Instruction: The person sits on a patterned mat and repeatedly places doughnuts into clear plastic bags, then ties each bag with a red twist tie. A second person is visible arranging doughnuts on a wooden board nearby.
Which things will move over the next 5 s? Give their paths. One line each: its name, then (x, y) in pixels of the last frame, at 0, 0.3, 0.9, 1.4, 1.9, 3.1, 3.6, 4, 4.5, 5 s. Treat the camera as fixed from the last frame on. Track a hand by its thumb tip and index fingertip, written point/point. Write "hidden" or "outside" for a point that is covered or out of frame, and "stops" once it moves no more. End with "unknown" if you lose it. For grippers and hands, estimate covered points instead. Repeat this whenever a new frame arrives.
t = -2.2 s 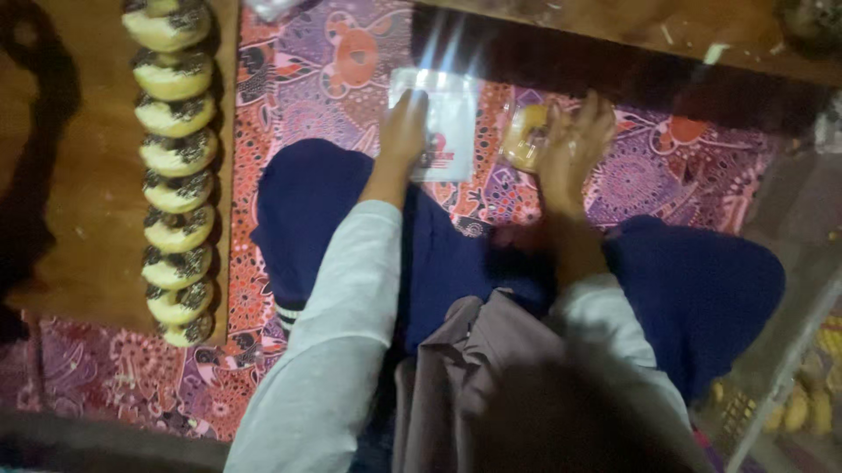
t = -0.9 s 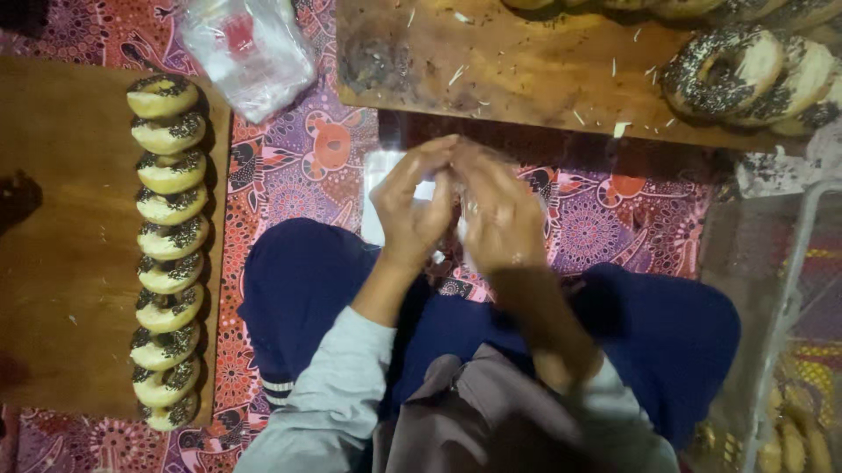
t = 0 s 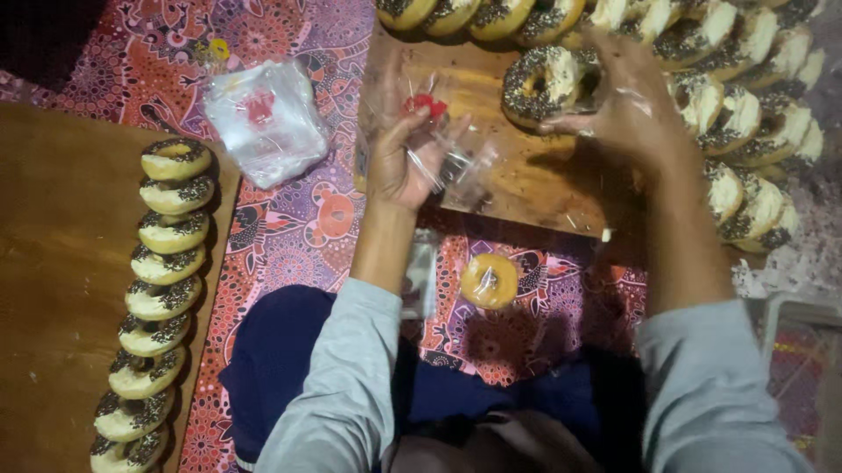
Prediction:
chocolate sprinkle and cheese doughnut: (543, 88) (544, 104) (502, 232) (523, 176) (522, 185) stops
clear plastic bag with red logo: (434, 138) (410, 138) (427, 162) (495, 234) hidden (591, 304) (554, 344) (509, 372) (465, 374) (461, 324)
left hand: (424, 120)/(414, 85) (373, 114)/(390, 97) (365, 151)/(388, 125) (415, 161)/(404, 149) (525, 386)/(512, 318) (498, 355)/(499, 333) (530, 369)/(544, 355) (488, 341)/(500, 331) (442, 338)/(442, 323) (424, 273)/(414, 247)
right hand: (542, 135)/(573, 59) (537, 155)/(576, 71) (480, 264)/(526, 200) (502, 212)/(561, 152) (531, 283)/(533, 259) (588, 295)/(586, 293) (579, 311)/(573, 304) (543, 354)/(545, 331) (504, 397)/(500, 375) (469, 327)/(459, 303)

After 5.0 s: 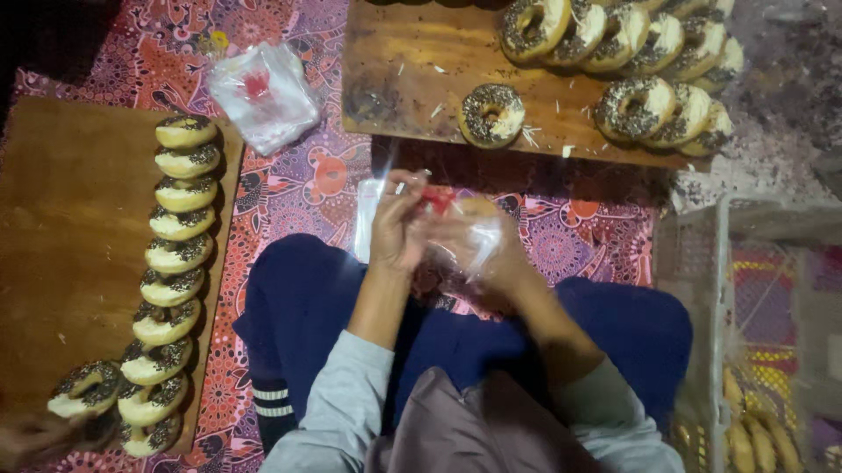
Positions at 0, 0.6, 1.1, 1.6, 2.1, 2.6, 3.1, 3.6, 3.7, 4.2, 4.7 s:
chocolate sprinkle and cheese doughnut: (492, 116) (487, 158) (418, 164) (351, 239) (285, 327) (271, 314) (324, 311) (320, 293) (330, 278) (463, 210) (467, 201)
clear plastic bag with red logo: (450, 230) (347, 153) (383, 147) (310, 241) (229, 331) (223, 317) (307, 305) (314, 290) (326, 275) (459, 208) (466, 201)
left hand: (413, 184)/(402, 165) (330, 158)/(348, 141) (435, 206)/(424, 177) (381, 285)/(376, 264) (295, 289)/(296, 279) (278, 300)/(283, 289) (297, 289)/(318, 282) (298, 314)/(303, 328) (317, 309)/(319, 316) (396, 220)/(393, 202) (405, 214)/(401, 205)
right hand: (457, 233)/(447, 211) (469, 193)/(502, 146) (415, 200)/(450, 145) (385, 258)/(382, 215) (304, 306)/(297, 293) (376, 247)/(377, 231) (371, 271)/(356, 276) (369, 285)/(380, 293) (387, 273)/(392, 272) (491, 202)/(510, 188) (421, 186)/(434, 180)

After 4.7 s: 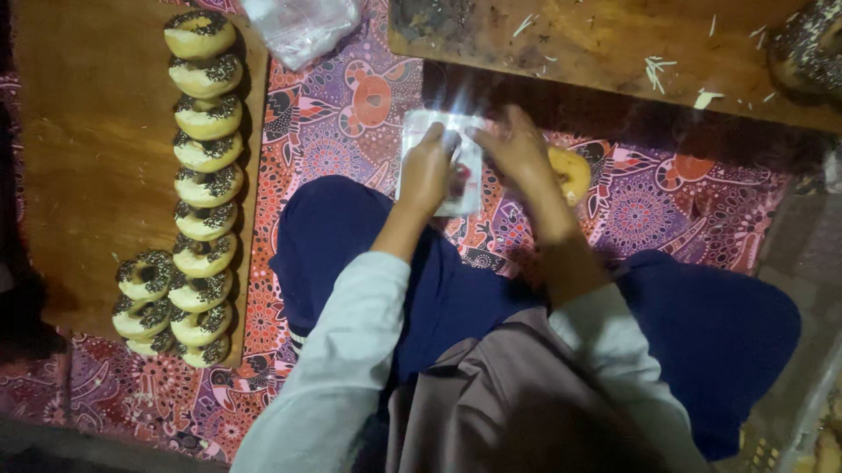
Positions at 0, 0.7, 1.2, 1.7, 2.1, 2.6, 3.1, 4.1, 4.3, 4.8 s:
chocolate sprinkle and cheese doughnut: outside outside outside outside outside outside (626, 177) (547, 168) (547, 126) (526, 154)
clear plastic bag with red logo: (447, 164) (505, 169) (546, 178) (637, 123) (568, 49) (462, 20) (469, 49) (545, 149) (546, 114) (524, 153)
left hand: (457, 159)/(453, 146) (487, 147)/(488, 136) (529, 141)/(525, 126) (579, 161)/(578, 143) (520, 39)/outside (426, 3)/outside (416, 35)/(439, 19) (453, 122)/(504, 82) (528, 153)/(550, 111) (535, 267)/(537, 228)
right hand: (481, 124)/(498, 113) (554, 145)/(569, 104) (584, 158)/(594, 132) (585, 165)/(609, 92) (640, 40)/(647, 17) (664, 10)/outside (591, 235)/(682, 125) (510, 206)/(602, 151) (518, 170)/(614, 108) (528, 181)/(568, 125)

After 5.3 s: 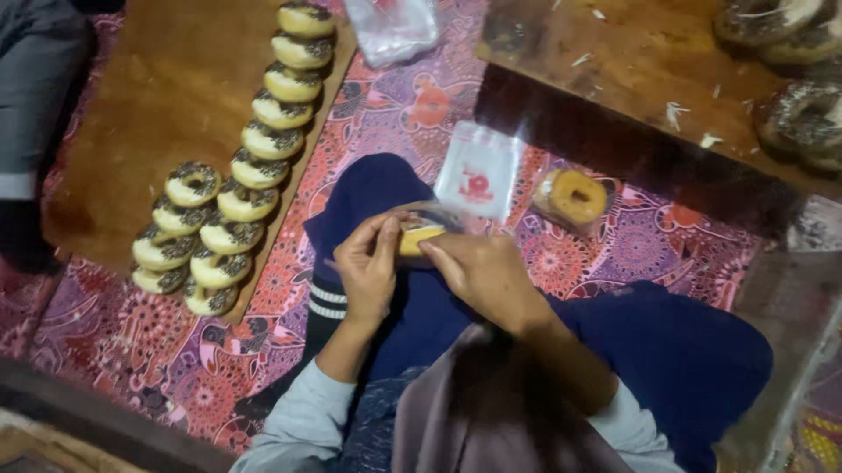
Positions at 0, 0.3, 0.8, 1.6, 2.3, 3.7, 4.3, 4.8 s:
chocolate sprinkle and cheese doughnut: (421, 236) (411, 242) (443, 218) (415, 231) (449, 217) (616, 200) (575, 202) (820, 335)
clear plastic bag with red logo: (424, 230) (411, 237) (443, 219) (413, 232) (444, 219) (607, 205) (565, 204) (797, 335)
left hand: (395, 221)/(405, 214) (393, 224)/(398, 213) (424, 239)/(413, 216) (383, 228)/(381, 248) (419, 228)/(410, 246) (536, 169)/(536, 167) (525, 185)/(523, 180) (553, 170)/(547, 166)
right hand: (435, 242)/(438, 237) (408, 241)/(401, 214) (456, 256)/(462, 214) (451, 227)/(458, 240) (492, 232)/(488, 238) (648, 197)/(624, 191) (582, 194)/(583, 191) (781, 350)/(799, 333)

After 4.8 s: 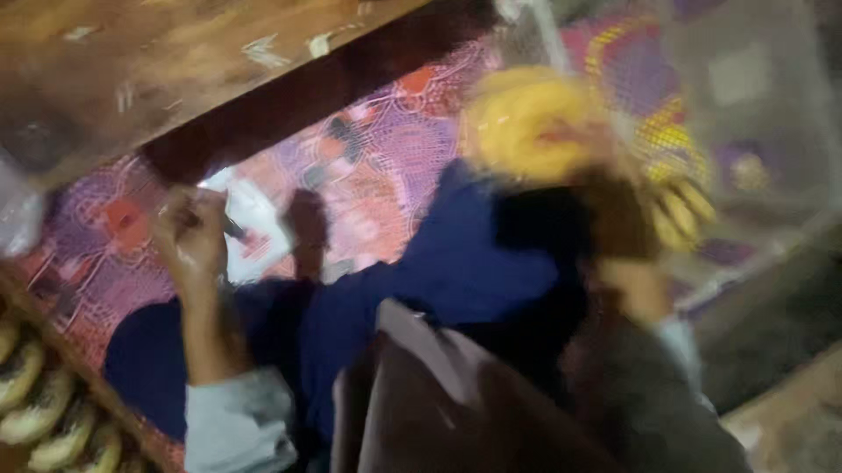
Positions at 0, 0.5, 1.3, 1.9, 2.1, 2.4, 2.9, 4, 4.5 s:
chocolate sprinkle and cheese doughnut: outside outside outside outside outside outside outside (326, 149) (254, 209)
clear plastic bag with red logo: (246, 226) (219, 240) (223, 247) (244, 235) (268, 233) (286, 206) (267, 121) (154, 103) (99, 134)
left hand: (227, 202)/(221, 202) (171, 231)/(157, 212) (210, 241)/(173, 224) (228, 227)/(220, 224) (223, 217)/(212, 210) (237, 193)/(224, 184) (273, 198)/(244, 115) (78, 105)/(80, 59) (92, 168)/(86, 147)
right hand: (531, 153)/(535, 117) (566, 169)/(580, 134) (214, 219)/(211, 194) (241, 216)/(190, 179) (264, 207)/(242, 187) (285, 187)/(267, 159) (286, 150)/(242, 85) (347, 196)/(330, 89) (284, 241)/(273, 150)

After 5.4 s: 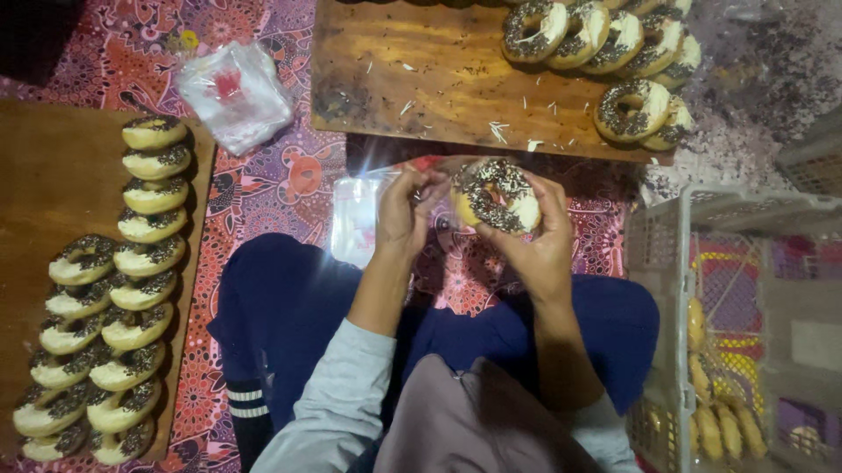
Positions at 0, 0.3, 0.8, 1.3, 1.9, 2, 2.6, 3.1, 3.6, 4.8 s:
chocolate sprinkle and cheese doughnut: (496, 197) (464, 196) (513, 120) (509, 116) (509, 116) (509, 116) (509, 116) (406, 189) (370, 170) (242, 335)
clear plastic bag with red logo: (428, 184) (406, 177) (400, 189) (405, 193) (419, 230) (450, 200) (408, 185) (410, 185) (402, 175) (305, 306)
left hand: (421, 175)/(421, 174) (411, 176)/(404, 173) (382, 180)/(390, 176) (401, 196)/(402, 188) (403, 214)/(402, 200) (439, 241)/(438, 222) (376, 167)/(377, 153) (356, 167)/(373, 143) (422, 235)/(414, 219) (267, 308)/(272, 299)
right hand: (480, 226)/(517, 173) (450, 226)/(483, 171) (493, 142)/(541, 100) (441, 187)/(439, 177) (451, 236)/(443, 206) (435, 237)/(439, 189) (497, 157)/(555, 104) (422, 234)/(451, 179) (405, 196)/(418, 148) (321, 256)/(314, 235)

